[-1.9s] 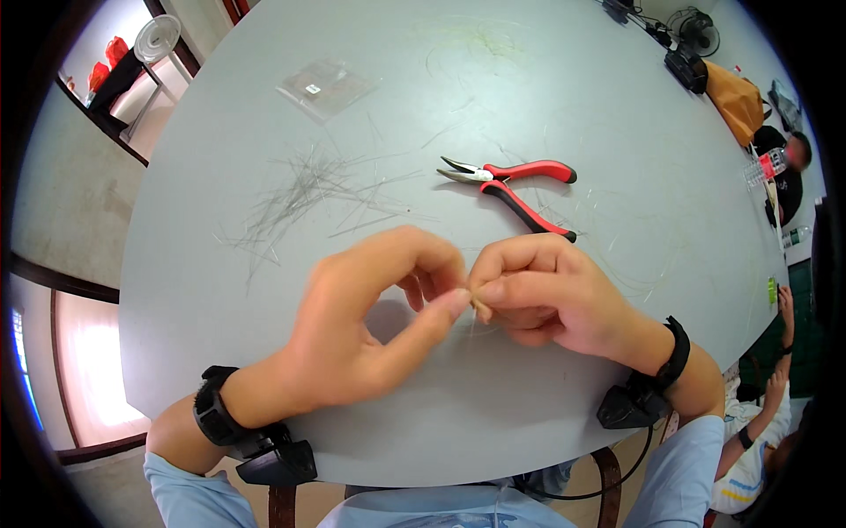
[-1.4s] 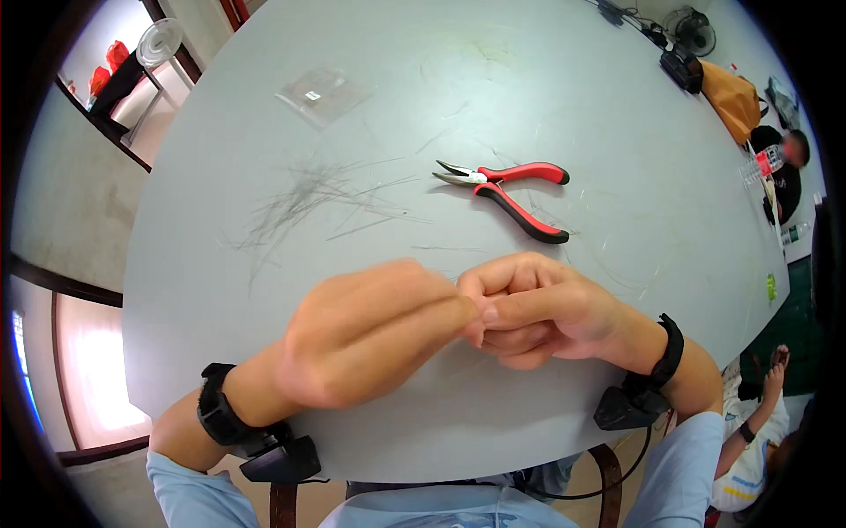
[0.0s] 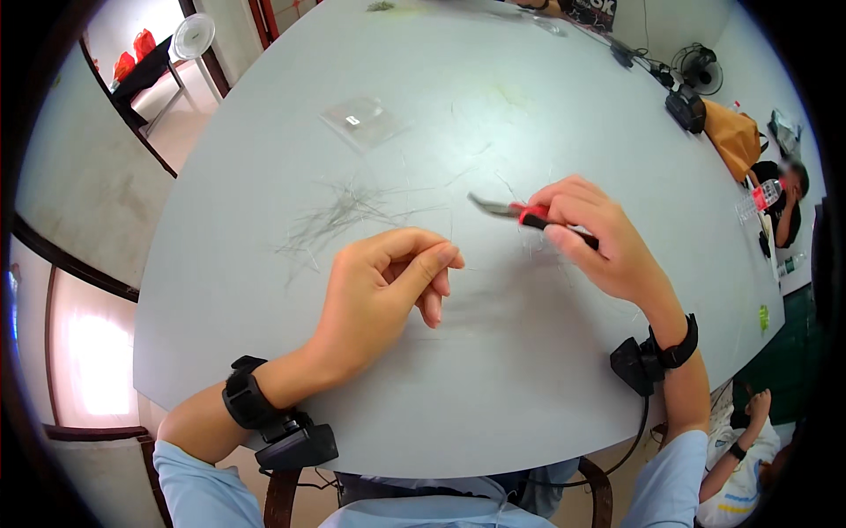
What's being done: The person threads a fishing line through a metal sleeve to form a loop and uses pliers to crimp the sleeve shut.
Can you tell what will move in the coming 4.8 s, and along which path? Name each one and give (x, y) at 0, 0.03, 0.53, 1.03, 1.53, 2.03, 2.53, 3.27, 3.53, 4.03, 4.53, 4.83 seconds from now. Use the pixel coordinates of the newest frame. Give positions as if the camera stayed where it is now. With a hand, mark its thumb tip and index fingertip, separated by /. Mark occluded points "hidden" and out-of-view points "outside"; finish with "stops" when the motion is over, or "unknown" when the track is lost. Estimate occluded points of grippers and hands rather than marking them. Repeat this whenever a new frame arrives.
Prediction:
red and black bent-nose pliers: (526, 214) (522, 222) (513, 250) (518, 238) (480, 181) (504, 212) (512, 239) stops
clear fishing line: (457, 275) (457, 275) (487, 293) (464, 291) (465, 296) (465, 302) (478, 320) (496, 296) (549, 234) hidden hidden hidden
thin metal needle: (451, 227) (450, 227) (461, 249) (464, 229) hidden hidden hidden hidden hidden hidden hidden hidden
left hand: (443, 251)/(453, 269) (444, 251)/(453, 269) (453, 262)/(459, 283) (449, 263)/(450, 290) (466, 294)/(464, 315) (464, 276)/(464, 303) (467, 297)/(466, 321) (478, 305)/(474, 333) (441, 252)/(441, 285) (401, 211)/(417, 233) (418, 229)/(425, 243) (420, 230)/(430, 247)
right hand: (553, 230)/(561, 227) (551, 235)/(561, 233) (536, 263)/(552, 260) (536, 250)/(548, 255) (499, 188)/(509, 205) (515, 236)/(529, 226) (509, 268)/(519, 233) (528, 282)/(529, 287) (559, 219)/(569, 231) (566, 101)/(564, 113) (613, 183)/(608, 176) (616, 231)/(617, 220)

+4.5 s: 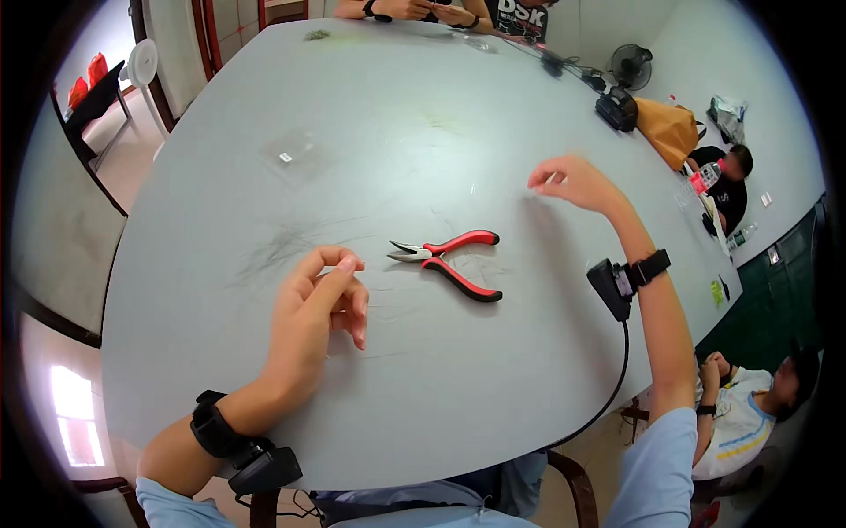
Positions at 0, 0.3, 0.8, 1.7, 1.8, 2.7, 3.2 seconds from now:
clear fishing line: hidden hidden (549, 221) (416, 266) (422, 267) (418, 277) (409, 277)
left hand: (348, 258)/(357, 270) (350, 258)/(361, 272) (352, 257)/(363, 272) (389, 288)/(407, 287) (385, 283)/(403, 282) (399, 296)/(412, 281) (390, 286)/(405, 267)
right hand: (540, 192)/(535, 186) (545, 237)/(546, 227) (559, 218)/(561, 218) (438, 254)/(437, 245) (451, 245)/(451, 243) (433, 265)/(427, 253) (424, 281)/(411, 296)

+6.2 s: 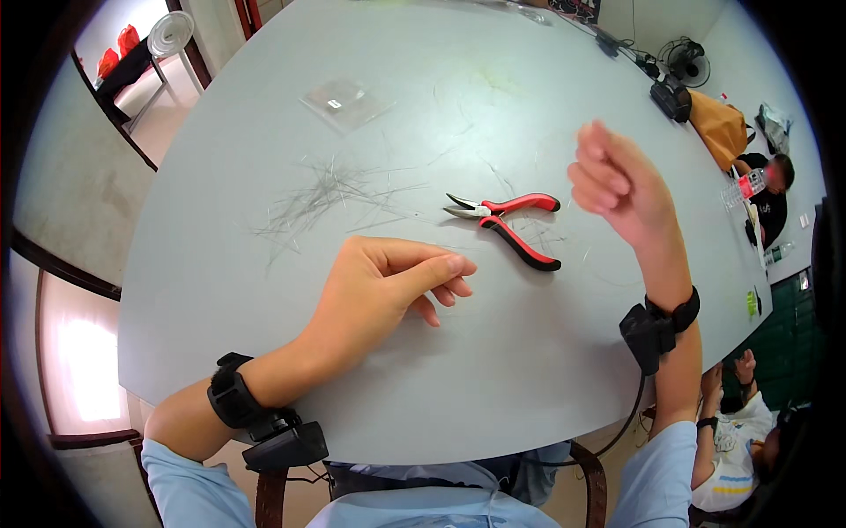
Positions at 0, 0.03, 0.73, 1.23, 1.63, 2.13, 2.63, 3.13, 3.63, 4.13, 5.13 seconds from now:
clear fishing line: (478, 261) (478, 261) (470, 241) (456, 260) (461, 249) stops
left hand: (458, 258)/(468, 270) (456, 258)/(467, 271) (445, 239)/(462, 249) (443, 232)/(462, 241) (452, 235)/(469, 252) (454, 238)/(473, 250) (449, 242)/(470, 256) (454, 243)/(470, 253) (455, 241)/(472, 248) stops
right hand: (595, 133)/(588, 163) (605, 128)/(602, 159) (523, 204)/(511, 217) (462, 283)/(455, 296) (472, 254)/(457, 261) (472, 255)/(459, 273) (471, 265)/(465, 289) (473, 265)/(460, 276) (474, 256)/(457, 262) stops

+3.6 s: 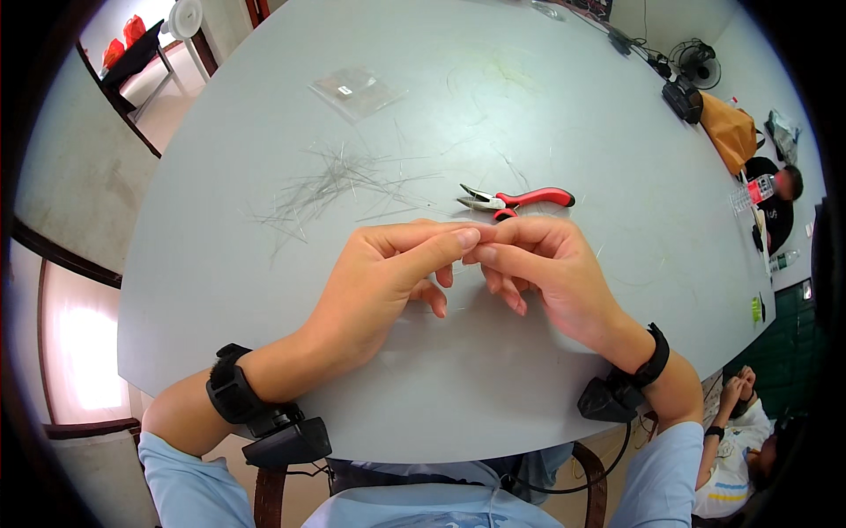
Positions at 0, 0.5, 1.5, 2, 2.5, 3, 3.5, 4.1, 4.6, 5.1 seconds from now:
clear fishing line: (475, 246) (472, 246) (475, 247) (476, 246) (476, 247) (476, 248) (477, 247) (472, 256) (465, 232) (430, 212)
left hand: (470, 233)/(486, 241) (466, 231)/(482, 240) (470, 232)/(483, 237) (471, 233)/(484, 240) (470, 230)/(485, 241) (469, 234)/(482, 240) (471, 235)/(484, 236) (469, 241)/(482, 248) (446, 196)/(469, 206) (415, 163)/(443, 174)
right hand: (488, 249)/(470, 255) (485, 258)/(463, 256) (488, 252)/(465, 252) (489, 251)/(464, 243) (489, 251)/(465, 244) (488, 252)/(463, 244) (489, 247)/(467, 247) (478, 266)/(463, 271) (526, 303)/(531, 315) (553, 318)/(564, 326)

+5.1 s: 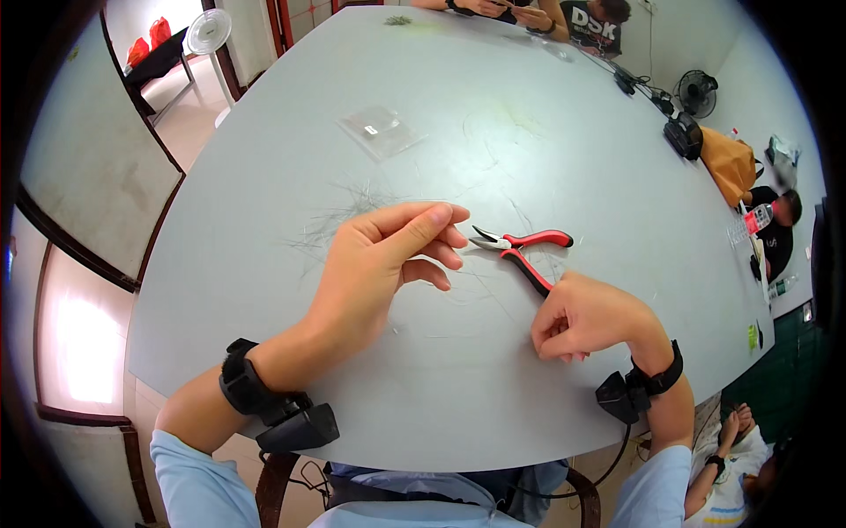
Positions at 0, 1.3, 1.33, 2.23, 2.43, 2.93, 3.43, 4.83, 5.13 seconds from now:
clear fishing line: (449, 251) (464, 335) (463, 335) (480, 318) (479, 324) (465, 297) (460, 295) (483, 290) (488, 284)
thin metal needle: hidden hidden hidden (486, 288) (486, 290) (476, 273) (473, 274) (483, 281) (488, 278)
left hand: (440, 209)/(461, 219) (489, 280)/(503, 287) (492, 283)/(505, 290) (474, 276)/(489, 285) (476, 277)/(487, 289) (457, 259)/(461, 263) (423, 283)/(422, 274) (479, 284)/(475, 249) (472, 281)/(472, 273)
right hand: (551, 347)/(561, 355) (486, 293)/(472, 291) (483, 295)/(471, 298) (496, 294)/(478, 310) (494, 290)/(476, 308) (509, 281)/(498, 293) (508, 276)/(499, 288) (501, 290)/(490, 297) (507, 292)/(495, 298)

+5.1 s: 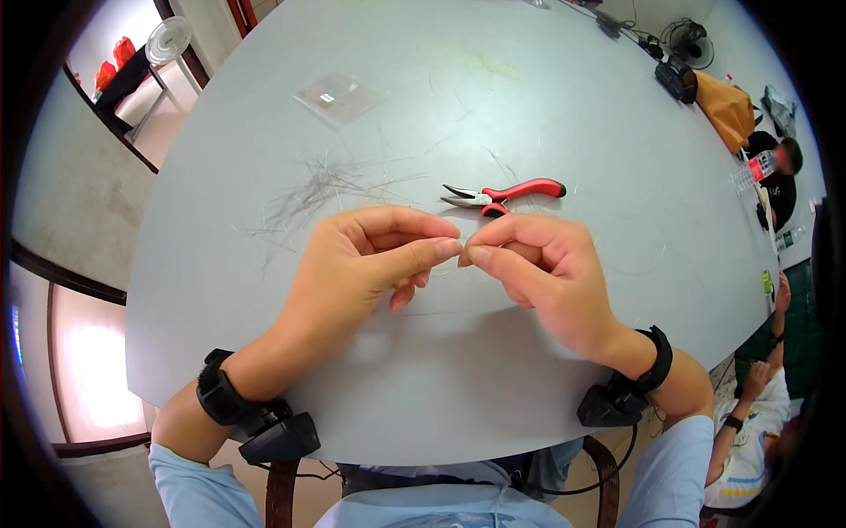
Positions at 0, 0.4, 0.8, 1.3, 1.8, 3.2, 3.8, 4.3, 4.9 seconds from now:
clear fishing line: (463, 248) (443, 264) (427, 198) (470, 252) (471, 256) (469, 253) (470, 255) (470, 259) (467, 252)
thin metal needle: (461, 240) (445, 238) (449, 237) (468, 250) (468, 255) (467, 255) (467, 257) (466, 260) (464, 264)
left hand: (442, 247)/(443, 237) (420, 205)/(426, 199) (363, 157)/(373, 149) (448, 241)/(459, 248) (447, 239)/(459, 252) (443, 241)/(456, 250) (445, 245)/(458, 252) (452, 255)/(460, 256) (442, 237)/(455, 249)
right hand: (486, 255)/(472, 263) (488, 253)/(482, 264) (493, 246)/(497, 262) (496, 252)/(491, 269) (498, 257)/(488, 268) (499, 259)/(493, 266) stops

